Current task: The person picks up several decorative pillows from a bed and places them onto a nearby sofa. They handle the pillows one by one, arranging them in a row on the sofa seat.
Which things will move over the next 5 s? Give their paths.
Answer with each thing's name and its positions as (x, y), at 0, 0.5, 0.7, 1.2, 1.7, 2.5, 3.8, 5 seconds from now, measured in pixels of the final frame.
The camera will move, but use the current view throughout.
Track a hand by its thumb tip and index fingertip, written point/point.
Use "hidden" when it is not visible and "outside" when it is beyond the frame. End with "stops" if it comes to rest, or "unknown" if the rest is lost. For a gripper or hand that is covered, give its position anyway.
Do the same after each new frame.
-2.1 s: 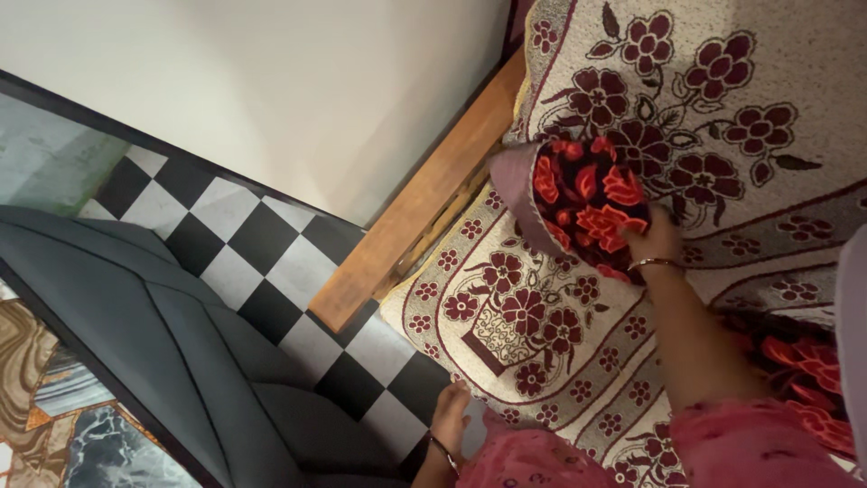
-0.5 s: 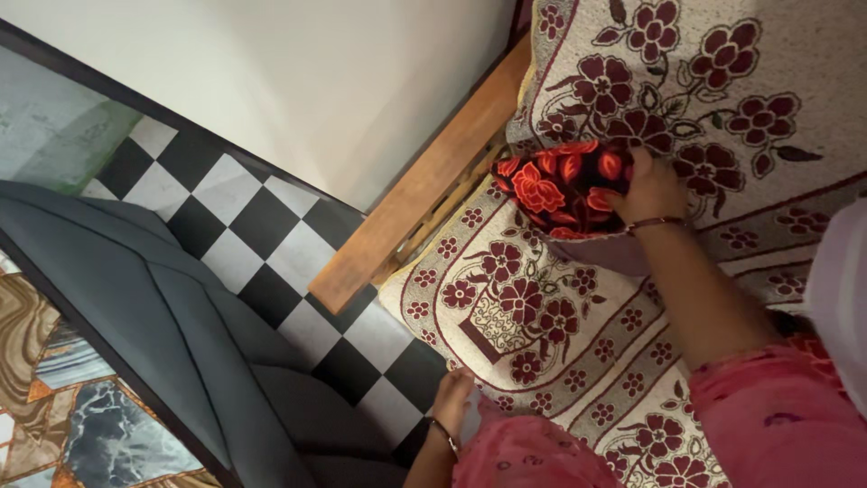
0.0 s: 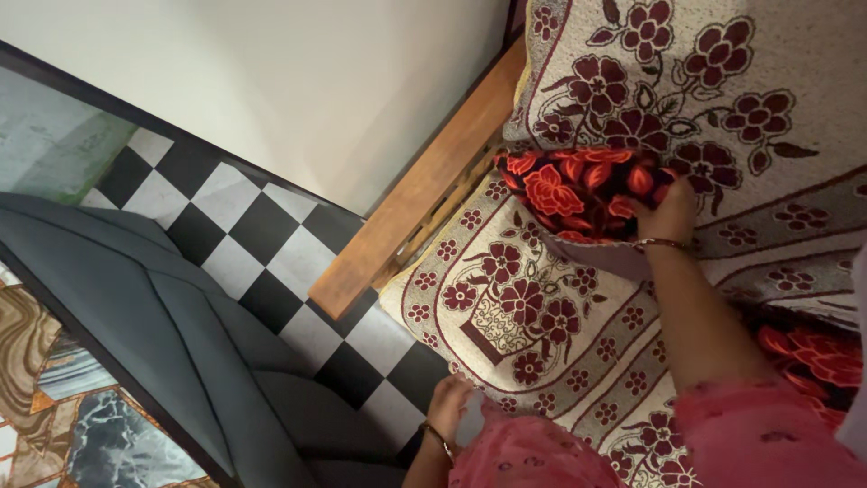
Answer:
red and black floral pillow with mauve back: (583, 203) (593, 200) (581, 184) (503, 123) stops
left hand: (465, 381)/(464, 376) (472, 377)/(469, 371) (469, 378)/(468, 373) (429, 374)/(406, 340) (495, 431)/(478, 389) outside outside outside
right hand: (626, 200)/(665, 179) (635, 205)/(700, 161) (621, 208)/(689, 170) (518, 374)/(547, 317) outside/(651, 450) outside outside outside

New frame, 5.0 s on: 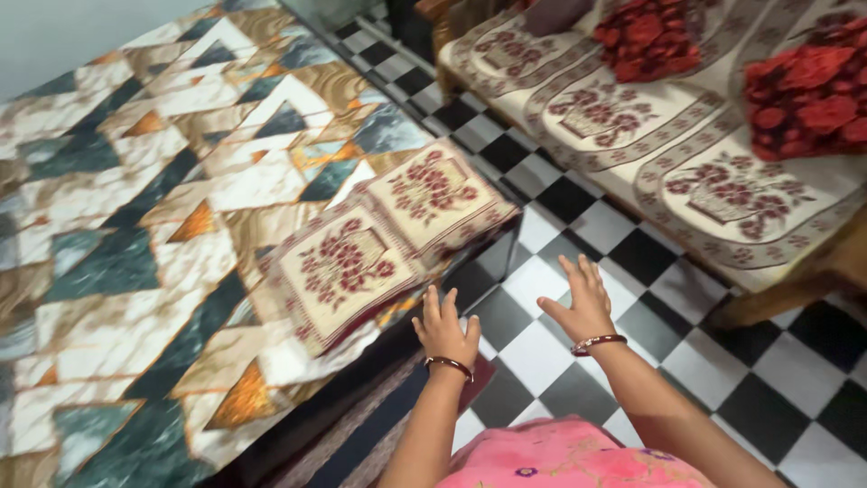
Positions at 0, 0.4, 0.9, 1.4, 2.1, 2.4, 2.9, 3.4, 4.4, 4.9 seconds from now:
cream pillow with maroon flower basket: (436, 194) (436, 194) (436, 194) (436, 194) (436, 194) (436, 194) (436, 194) (452, 169) (521, 182) (661, 132)
left hand: (475, 319)/(451, 290) (419, 342)/(392, 316) (413, 347)/(386, 321) (430, 334)/(416, 316) (457, 257)/(446, 248) (443, 234)/(432, 222) (418, 227)/(410, 217) (400, 228)/(392, 219) (486, 155)/(489, 141) (587, 83)/(604, 70)
right hand: (540, 303)/(562, 258) (469, 333)/(482, 285) (470, 326)/(485, 280) (501, 318)/(518, 278) (526, 240)/(539, 211) (504, 217)/(515, 198) (489, 229)/(491, 245) (468, 185)/(473, 187) (548, 175)/(555, 160) (745, 193)/(764, 157)

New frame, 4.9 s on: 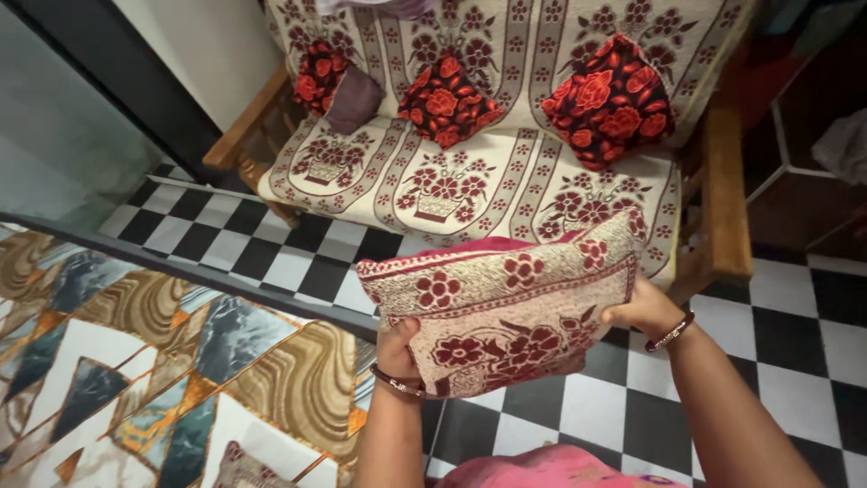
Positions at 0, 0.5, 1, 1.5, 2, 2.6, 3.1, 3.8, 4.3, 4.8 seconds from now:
cream pillow with maroon flower basket: (508, 312) (532, 227) (512, 145) (484, 149) (491, 151) (493, 141) (487, 136) stops
left hand: (411, 322)/(419, 277) (451, 240)/(437, 237) (457, 212)/(448, 220) (443, 200)/(432, 212) unknown
right hand: (606, 316)/(593, 256) (594, 193)/(606, 162) (543, 114)/(552, 97) (504, 110)/(509, 99) (498, 97)/(503, 91) (497, 87)/(503, 80) (496, 79)/(507, 65) (472, 122)/(469, 101) (485, 137)/(487, 104) (544, 147)/(526, 147)

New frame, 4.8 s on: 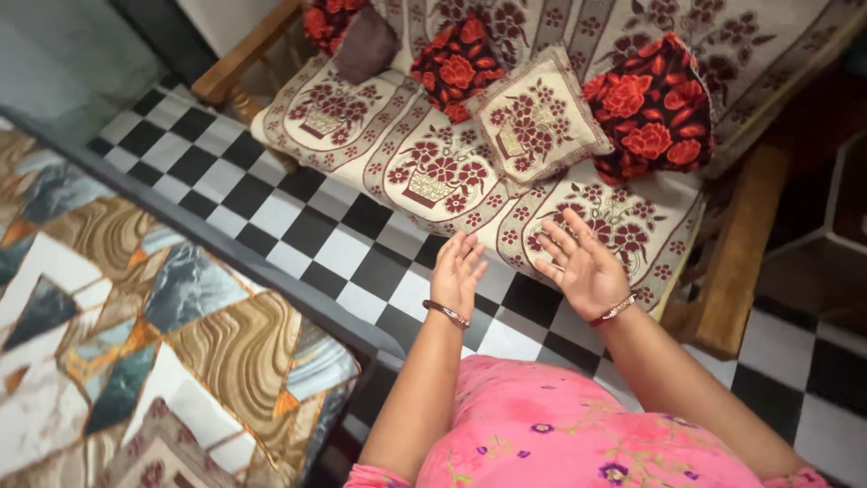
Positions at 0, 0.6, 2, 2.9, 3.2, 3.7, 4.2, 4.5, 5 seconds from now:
cream pillow with maroon flower basket: (160, 457) (160, 457) (160, 457) outside outside outside outside outside outside
left hand: (453, 243)/(463, 233) (435, 456)/(433, 431) outside outside outside outside outside outside outside
right hand: (587, 232)/(566, 212) (575, 419)/(539, 384) outside/(259, 462) outside outside outside outside outside outside

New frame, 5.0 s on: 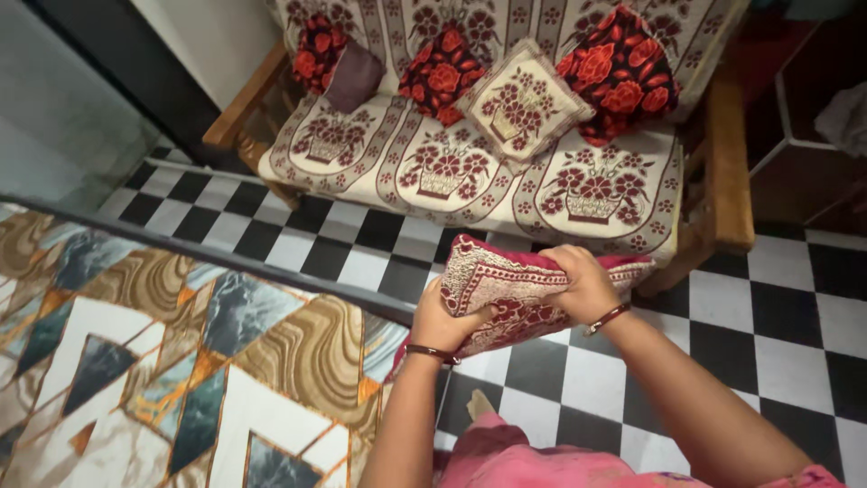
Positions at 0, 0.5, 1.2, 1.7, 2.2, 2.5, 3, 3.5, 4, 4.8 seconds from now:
cream pillow with maroon flower basket: (512, 298) (452, 203) (441, 143) (405, 121) (389, 78) (393, 86) (404, 95) (395, 76) (397, 82) (405, 90)
left hand: (492, 311)/(466, 279) (433, 205)/(414, 191) (452, 124)/(434, 120) (354, 125)/(333, 124) (401, 145)/(381, 144) (404, 166)/(380, 171) (410, 178)/(383, 184) (402, 160)/(380, 163) stops
right hand: (544, 298)/(540, 255) (495, 204)/(496, 156) (472, 134)/(443, 99) (412, 102)/(406, 79) (401, 63)/(405, 47) (405, 68)/(409, 59) (419, 71)/(420, 65) (400, 59)/(400, 54) (357, 81)/(357, 82) (429, 78)/(437, 64)

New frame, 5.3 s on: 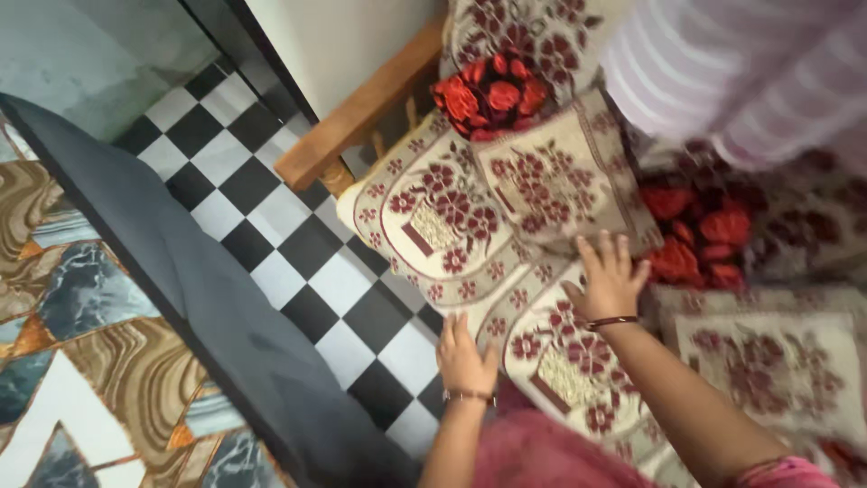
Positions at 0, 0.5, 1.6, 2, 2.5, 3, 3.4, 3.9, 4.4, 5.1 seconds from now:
left hand: (495, 346)/(462, 316) (506, 348)/(479, 303) outside outside outside outside outside outside outside outside
right hand: (566, 287)/(583, 240) (558, 350)/(568, 315) outside outside outside outside outside outside outside unknown

